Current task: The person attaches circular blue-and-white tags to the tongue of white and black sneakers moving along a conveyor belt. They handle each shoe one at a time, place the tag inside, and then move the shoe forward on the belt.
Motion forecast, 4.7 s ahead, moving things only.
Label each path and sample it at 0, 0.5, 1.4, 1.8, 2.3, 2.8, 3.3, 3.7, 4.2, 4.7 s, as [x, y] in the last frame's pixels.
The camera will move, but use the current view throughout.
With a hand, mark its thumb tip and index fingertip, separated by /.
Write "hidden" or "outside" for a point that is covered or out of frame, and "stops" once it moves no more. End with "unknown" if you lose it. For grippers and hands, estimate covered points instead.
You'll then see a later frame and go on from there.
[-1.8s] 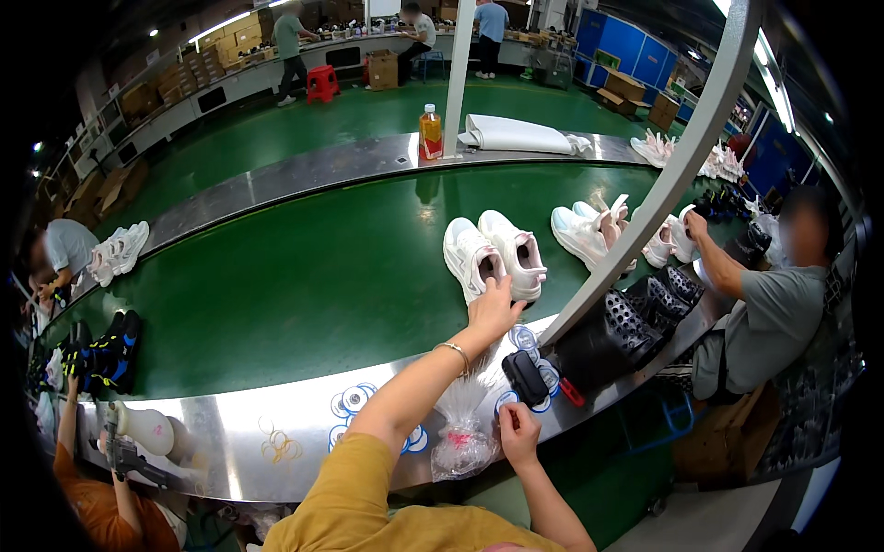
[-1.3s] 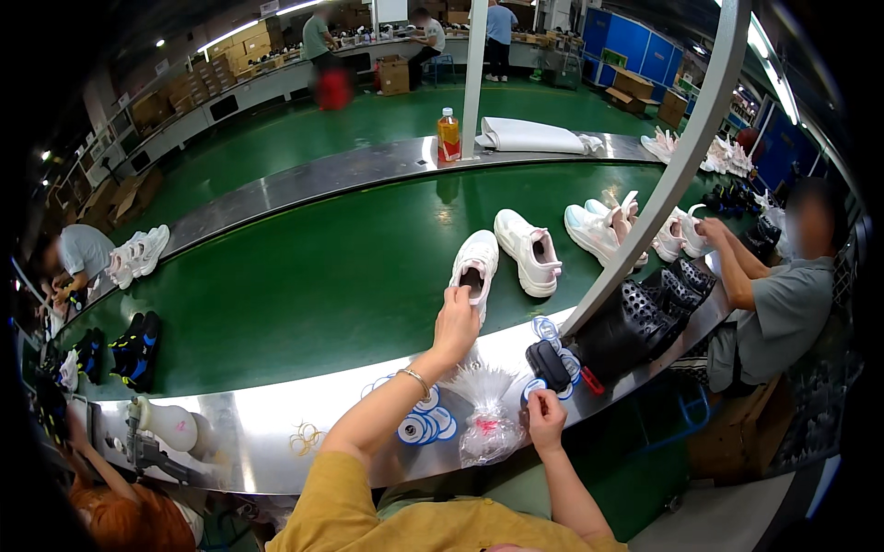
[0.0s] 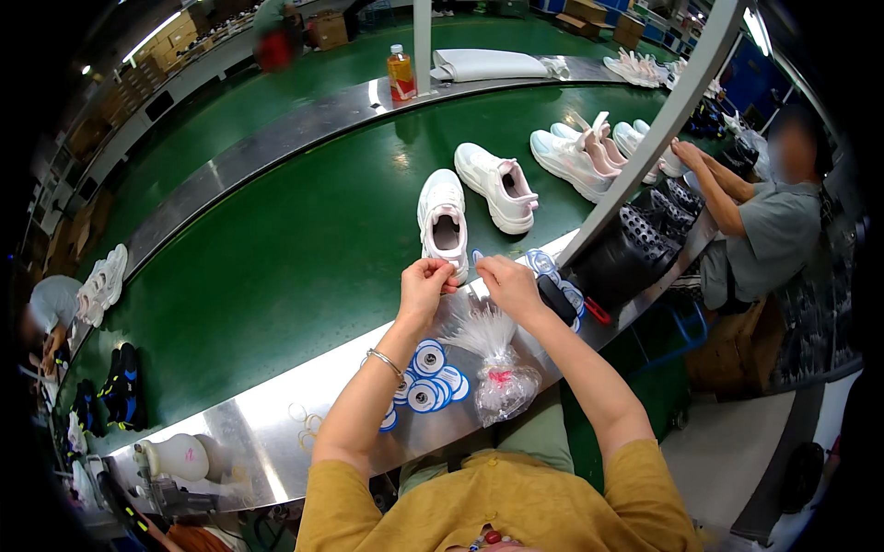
white sneaker with pink heel tab: [443, 221] [434, 233] [403, 243] [398, 247] [389, 250] [385, 252] [391, 258] [399, 250] [417, 238] [407, 228]
white sneaker with pink heel tab: [496, 188] [496, 188] [496, 188] [496, 188] [496, 188] [496, 188] [496, 188] [496, 188] [476, 196] [461, 217]
round blue-and-white tag: [478, 258] [450, 299] hidden hidden hidden hidden hidden hidden [421, 308] [436, 273]
left hand: [450, 264]/[451, 267] [434, 276]/[435, 279] [425, 284]/[428, 282] [416, 291]/[420, 278] [415, 302]/[413, 281] [413, 308]/[414, 280] [412, 312]/[413, 281] [367, 269]/[356, 252] [402, 262]/[399, 264] [387, 238]/[390, 253]
right hand: [482, 270]/[481, 268] [467, 283]/[467, 276] [447, 270]/[445, 265] [437, 277]/[436, 274] [424, 292]/[424, 283] [417, 303]/[415, 295] [415, 311]/[421, 310] [438, 287]/[441, 286] [503, 226]/[504, 207] [479, 245]/[474, 234]

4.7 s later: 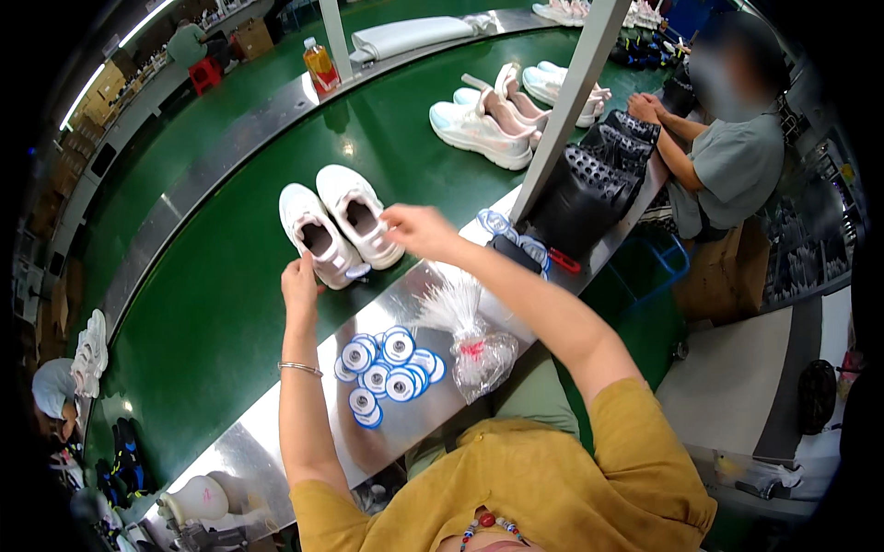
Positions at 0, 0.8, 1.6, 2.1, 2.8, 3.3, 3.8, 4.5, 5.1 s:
white sneaker with pink heel tab: [318, 236] [296, 282] stops
white sneaker with pink heel tab: [359, 215] [339, 256] stops
white and pink sneaker with strap: [481, 134] [481, 134] [481, 134] [481, 134] [481, 134] [481, 134] [481, 134] [481, 134] [430, 152]
white and pink sneaker with strap: [511, 110] [511, 110] [511, 110] [511, 110] [511, 110] [511, 110] [511, 110] [511, 110] [469, 117]
round blue-and-white tag: [358, 272] [332, 326] stops
round blue-and-white tag: hidden [401, 395] [401, 390] [377, 379] [398, 346] [404, 345] [391, 403] [426, 259] hidden
left hand: [304, 251]/[314, 262] [488, 359]/[474, 329] [413, 399]/[400, 379] [380, 375]/[377, 369] [392, 353]/[389, 347] [400, 345]/[395, 340] [399, 383]/[398, 377] [370, 343]/[367, 331] [336, 330]/[339, 326]
right hand: [388, 235]/[383, 224] [452, 268]/[449, 268] [461, 293]/[462, 294] [432, 328]/[433, 328] [407, 339]/[410, 335] [414, 334]/[419, 332] [418, 390]/[416, 384] [412, 242]/[419, 236] [451, 128]/[455, 125]

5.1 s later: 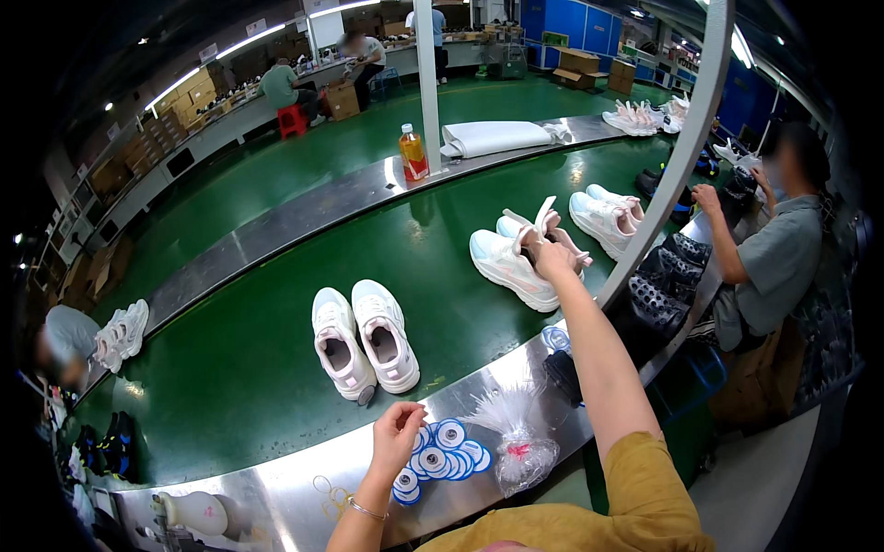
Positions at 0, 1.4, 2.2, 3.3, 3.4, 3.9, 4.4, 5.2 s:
white and pink sneaker with strap: [514, 269] [435, 330] [439, 320] [438, 322] [435, 324] [430, 327] [419, 335] [427, 338]
white and pink sneaker with strap: [552, 244] [485, 325] stops
left hand: [420, 412]/[422, 409] [441, 371]/[422, 368] [443, 359]/[446, 361] [453, 364]/[456, 365] [444, 361]/[445, 362] [442, 372]/[440, 349] [434, 381]/[427, 353] [423, 316]/[431, 305]
right hand: [535, 251]/[538, 248] [473, 372]/[474, 370] [472, 365]/[477, 365] [458, 358]/[455, 351] [453, 357]/[451, 351] [446, 364]/[445, 354] [436, 378]/[435, 368] [442, 319]/[445, 293]

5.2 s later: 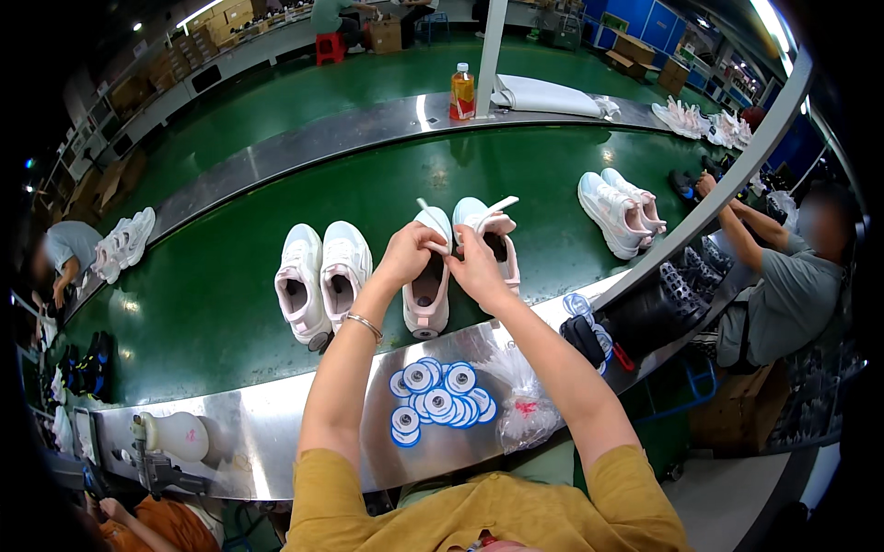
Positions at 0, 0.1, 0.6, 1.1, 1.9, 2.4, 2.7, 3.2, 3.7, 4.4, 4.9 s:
white and pink sneaker with strap: [428, 273] [426, 269] [414, 269] [433, 267] [433, 264] [416, 270] [396, 275] [409, 267] stops
white and pink sneaker with strap: [490, 240] [490, 240] [490, 240] [490, 240] [490, 240] [490, 240] [473, 263] [469, 263] [467, 252] [512, 251] [546, 231]
round blue-and-white tag: [425, 333] [425, 330] [424, 331] hidden hidden hidden [407, 332] [399, 335] [391, 339] stops
left hand: [429, 249]/[440, 239] [426, 262]/[433, 261] [406, 277]/[396, 262] [430, 295]/[426, 262] [434, 309]/[416, 267] [420, 308]/[413, 274] [382, 289]/[384, 270] [452, 257]/[435, 229] [451, 270]/[445, 239] [477, 257]/[481, 230] [482, 288]/[490, 263]
right hand: [448, 256]/[457, 230] [454, 258]/[458, 228] [407, 265]/[404, 251] [448, 300]/[443, 281] [459, 295]/[446, 274] [438, 300]/[429, 279] [470, 289]/[468, 271] [480, 252]/[483, 232] [470, 250]/[460, 239] [521, 240]/[520, 224] [509, 222]/[505, 224]

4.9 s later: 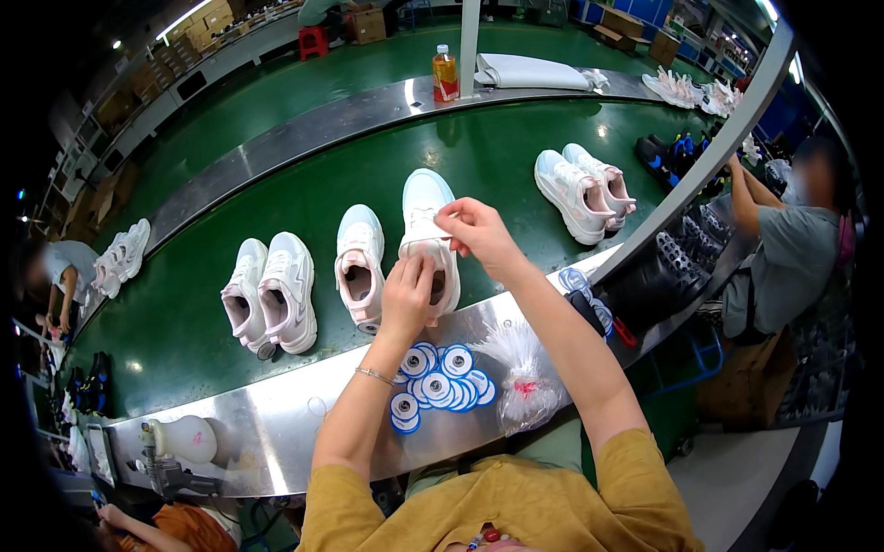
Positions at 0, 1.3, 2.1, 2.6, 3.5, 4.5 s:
white and pink sneaker with strap: [430, 235] [390, 253] [325, 274] stops
round blue-and-white tag: hidden hidden hidden hidden [350, 389] [459, 387]
left hand: [427, 282]/[431, 258] [372, 271]/[374, 253] [586, 399]/[590, 375] [559, 413]/[558, 380] [470, 430]/[463, 391] [500, 411]/[502, 394]
right hand: [443, 216]/[443, 217] [491, 290]/[493, 288] [582, 352]/[584, 353] [543, 335]/[549, 335] [448, 351]/[449, 336] [614, 341]/[611, 335]

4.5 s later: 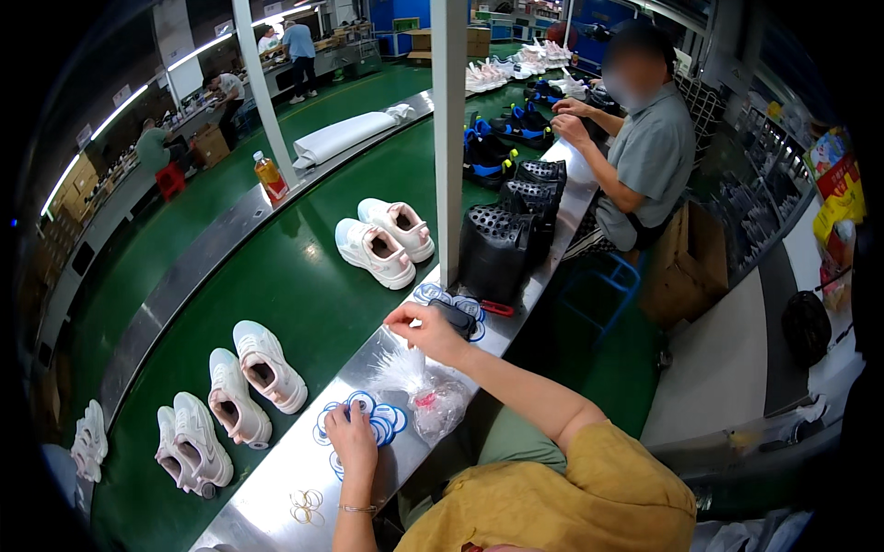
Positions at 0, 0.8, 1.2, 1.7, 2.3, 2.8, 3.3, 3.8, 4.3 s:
round blue-and-white tag: [340, 415] [358, 409] [353, 406] [340, 403] [316, 388] [310, 399] [306, 400] [306, 400] [296, 404]
thin clear plastic tag fastener: hidden hidden hidden hidden [271, 429] [257, 452] [233, 431] [252, 419] [276, 408]
left hand: [363, 416]/[356, 402] [359, 404]/[352, 406] [346, 400]/[344, 402] [316, 400]/[319, 401] [277, 421]/[279, 422] [261, 451]/[262, 452] [227, 427]/[230, 431] [254, 420]/[257, 421] [284, 408]/[285, 405]
right hand: [391, 326]/[389, 323] [395, 349]/[392, 349] [378, 369]/[380, 361] [338, 399]/[347, 398] [312, 388]/[316, 390] [306, 398]/[310, 401] [304, 398]/[309, 402] [301, 399]/[305, 402] [291, 403]/[295, 404]

